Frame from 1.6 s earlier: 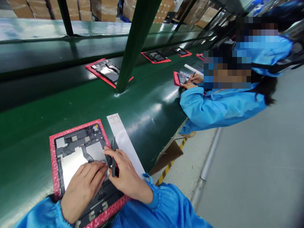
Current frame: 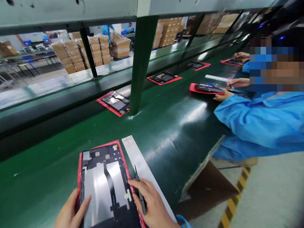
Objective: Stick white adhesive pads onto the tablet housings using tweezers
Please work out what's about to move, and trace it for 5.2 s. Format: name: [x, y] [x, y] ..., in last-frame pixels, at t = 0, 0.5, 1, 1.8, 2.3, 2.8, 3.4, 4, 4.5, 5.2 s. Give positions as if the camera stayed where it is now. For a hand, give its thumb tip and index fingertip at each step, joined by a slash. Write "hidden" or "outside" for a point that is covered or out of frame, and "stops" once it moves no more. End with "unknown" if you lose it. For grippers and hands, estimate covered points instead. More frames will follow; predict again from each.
black tweezers: [140, 191] [162, 173] [160, 170] [159, 170] [159, 171] [160, 147] [145, 135] [147, 134] [152, 177] [147, 183]
tablet housing on red bubble wrap: [105, 189] [65, 132] [61, 134] [52, 137] [52, 137] [52, 137] hidden hidden hidden hidden
tablet housing on red bubble wrap: [116, 103] [116, 103] [116, 103] [109, 106] [110, 139] [111, 187] [109, 180] [109, 180] [106, 195] [104, 198]
left hand: [87, 195]/[88, 192] [57, 132]/[57, 136] unknown
right hand: [136, 192]/[127, 184] [157, 168]/[149, 162] [153, 165]/[147, 164] [154, 166]/[148, 165] [153, 166]/[147, 166] [154, 144]/[153, 148] [139, 134]/[143, 136] [141, 132]/[144, 135] [145, 170]/[152, 175] [138, 180]/[144, 187]

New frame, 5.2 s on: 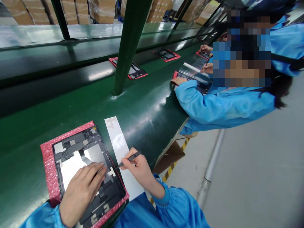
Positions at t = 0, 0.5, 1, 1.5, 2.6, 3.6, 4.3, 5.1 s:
black tweezers: [129, 159] [129, 159] [129, 159] [129, 159] [129, 159] [131, 160] [129, 162] [113, 159]
left hand: [101, 177]/[107, 168] [100, 177]/[107, 168] [100, 177]/[106, 168] [101, 177]/[107, 168] [100, 178]/[107, 167] [96, 178]/[114, 171] [97, 177]/[112, 168] [103, 177]/[107, 165]
right hand: [121, 157]/[126, 162] [121, 158]/[125, 162] [121, 158]/[125, 162] [121, 158]/[125, 163] [121, 158]/[125, 163] [124, 156]/[127, 162] [123, 164]/[116, 155] [113, 177]/[103, 153]

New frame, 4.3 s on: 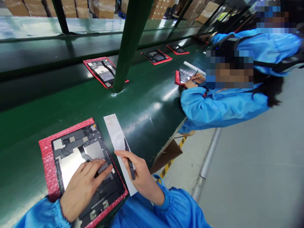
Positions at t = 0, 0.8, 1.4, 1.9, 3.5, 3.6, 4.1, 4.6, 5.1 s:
black tweezers: [129, 160] [113, 156] [125, 164] [123, 165] [139, 146] [138, 145] [139, 145] [142, 131] [125, 113]
tablet housing on red bubble wrap: [85, 175] [83, 174] [88, 175] [85, 170] outside outside outside outside hidden
tablet housing on red bubble wrap: [105, 71] [105, 71] [105, 71] [105, 71] [82, 78] [81, 79] [84, 114] [89, 172] [86, 161]
left hand: [97, 173]/[111, 165] [103, 173]/[107, 163] [60, 194]/[55, 175] [67, 172]/[63, 171] [75, 83]/[71, 85] [74, 83]/[71, 85] unknown
right hand: [123, 161]/[116, 152] [113, 174]/[103, 151] [120, 167]/[113, 159] [119, 170]/[111, 160] [135, 143]/[129, 142] [134, 142]/[129, 142] [136, 141]/[129, 142] [135, 129]/[130, 129] [119, 113]/[122, 114]

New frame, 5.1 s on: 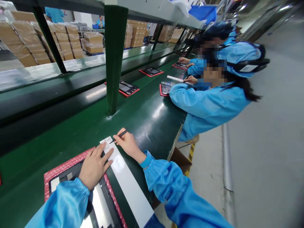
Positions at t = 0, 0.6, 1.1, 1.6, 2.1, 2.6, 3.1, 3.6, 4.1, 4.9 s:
black tweezers: [119, 136] [118, 139] [118, 137] [127, 142] [131, 196] [131, 195] [131, 195] [131, 196] [131, 196] [135, 199]
tablet housing on red bubble wrap: [85, 196] [85, 196] [85, 196] [85, 196] [83, 216] stops
left hand: [110, 160]/[113, 149] [110, 159]/[114, 149] [110, 159]/[114, 149] [108, 157]/[110, 147] [101, 225]/[106, 213] [100, 222]/[105, 208] [99, 221]/[104, 208] [99, 222]/[105, 208] [100, 224]/[113, 211] [100, 224]/[112, 208]
right hand: [114, 136]/[117, 137] [113, 138]/[116, 140] [113, 137]/[116, 139] [123, 139]/[126, 144] [121, 194]/[127, 199] [121, 193]/[126, 200] [122, 193]/[126, 200] [121, 194]/[125, 199] [121, 195]/[125, 202] [126, 197]/[118, 189]

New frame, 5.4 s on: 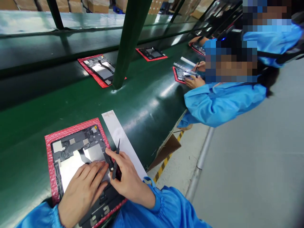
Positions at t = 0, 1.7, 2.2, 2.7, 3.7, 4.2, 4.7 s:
black tweezers: [116, 160] [130, 166] [145, 150] [141, 140] [141, 141] [141, 163] [152, 137]
tablet housing on red bubble wrap: [85, 174] [77, 159] [36, 134] outside outside stops
tablet housing on red bubble wrap: [101, 69] [101, 69] [101, 69] [101, 69] [83, 129] [99, 170] [93, 164]
left hand: [105, 180]/[108, 165] [50, 157]/[51, 150] unknown
right hand: [115, 176]/[106, 150] [123, 165]/[116, 161] [143, 145]/[132, 141] [136, 138]/[130, 137] [137, 138]/[130, 136] [131, 160]/[124, 158] [150, 132]/[141, 133]

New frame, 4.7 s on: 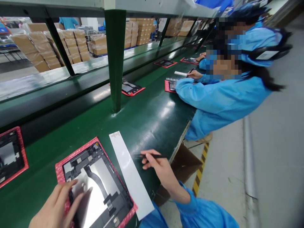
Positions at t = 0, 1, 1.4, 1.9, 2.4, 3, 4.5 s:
black tweezers: [150, 156] [129, 125] [129, 126] [140, 136] [131, 168] stops
tablet housing on red bubble wrap: [95, 189] [96, 176] [96, 176] [96, 176] [92, 193] stops
left hand: [81, 196]/[81, 180] [121, 145]/[124, 136] [121, 144]/[124, 137] [111, 141]/[113, 130] [110, 192]/[112, 180] stops
right hand: [146, 152]/[140, 154] [124, 125]/[127, 126] [124, 125]/[128, 126] [133, 133]/[136, 138] [124, 167]/[129, 168] [123, 168]/[128, 169] [123, 168]/[128, 170]

